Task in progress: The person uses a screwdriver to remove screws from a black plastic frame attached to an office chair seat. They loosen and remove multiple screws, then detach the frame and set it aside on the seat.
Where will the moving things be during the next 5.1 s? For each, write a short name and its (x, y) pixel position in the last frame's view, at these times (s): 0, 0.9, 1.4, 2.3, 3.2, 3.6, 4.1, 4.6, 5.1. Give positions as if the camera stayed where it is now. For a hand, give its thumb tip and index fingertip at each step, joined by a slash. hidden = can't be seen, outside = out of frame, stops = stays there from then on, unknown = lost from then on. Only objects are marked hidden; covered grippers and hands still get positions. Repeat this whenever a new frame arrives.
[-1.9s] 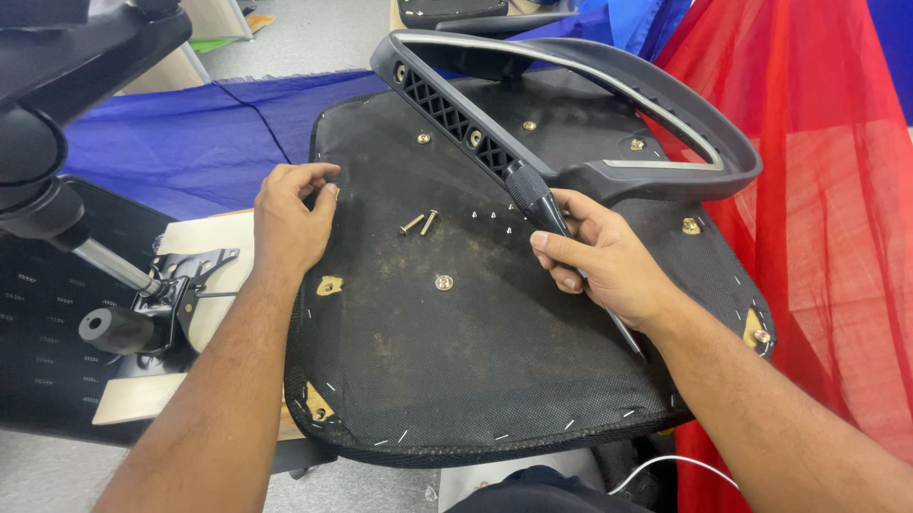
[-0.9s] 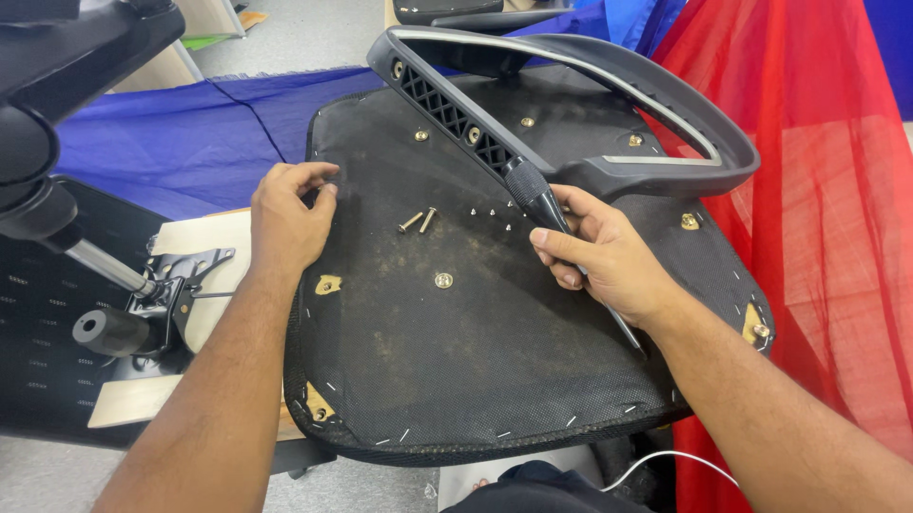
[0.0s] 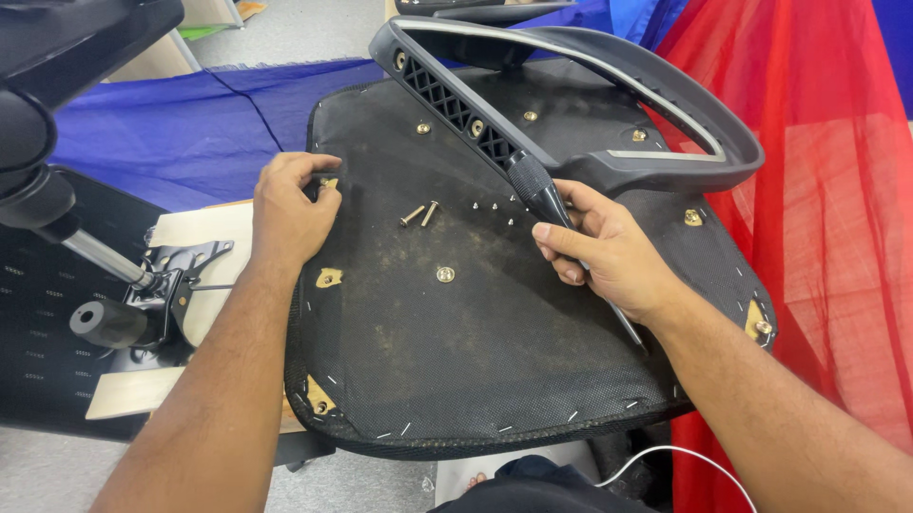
long metal bolt: (412, 215) (412, 215) (412, 215) (412, 215) (412, 215) (412, 215) (336, 200) (326, 272) (329, 271)
left hand: (328, 185)/(336, 161) (329, 183)/(341, 169) (332, 184)/(337, 168) (332, 184)/(336, 167) (330, 183)/(331, 166) (355, 175)/(360, 163) (331, 206)/(328, 195) (328, 261)/(326, 247) (330, 278)/(325, 258)

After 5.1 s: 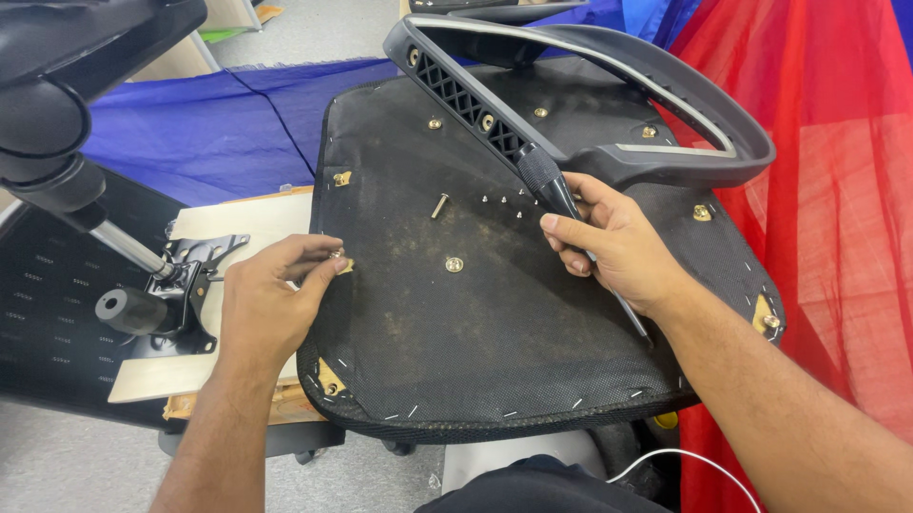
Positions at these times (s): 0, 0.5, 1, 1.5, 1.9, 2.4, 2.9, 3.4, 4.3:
left hand: (338, 265)/(335, 245) (333, 261)/(340, 244) (342, 264)/(350, 247) (338, 257)/(356, 236) (335, 255)/(331, 240) (335, 259)/(336, 235) (337, 259)/(343, 228) (329, 269)/(340, 233) (338, 270)/(358, 238)

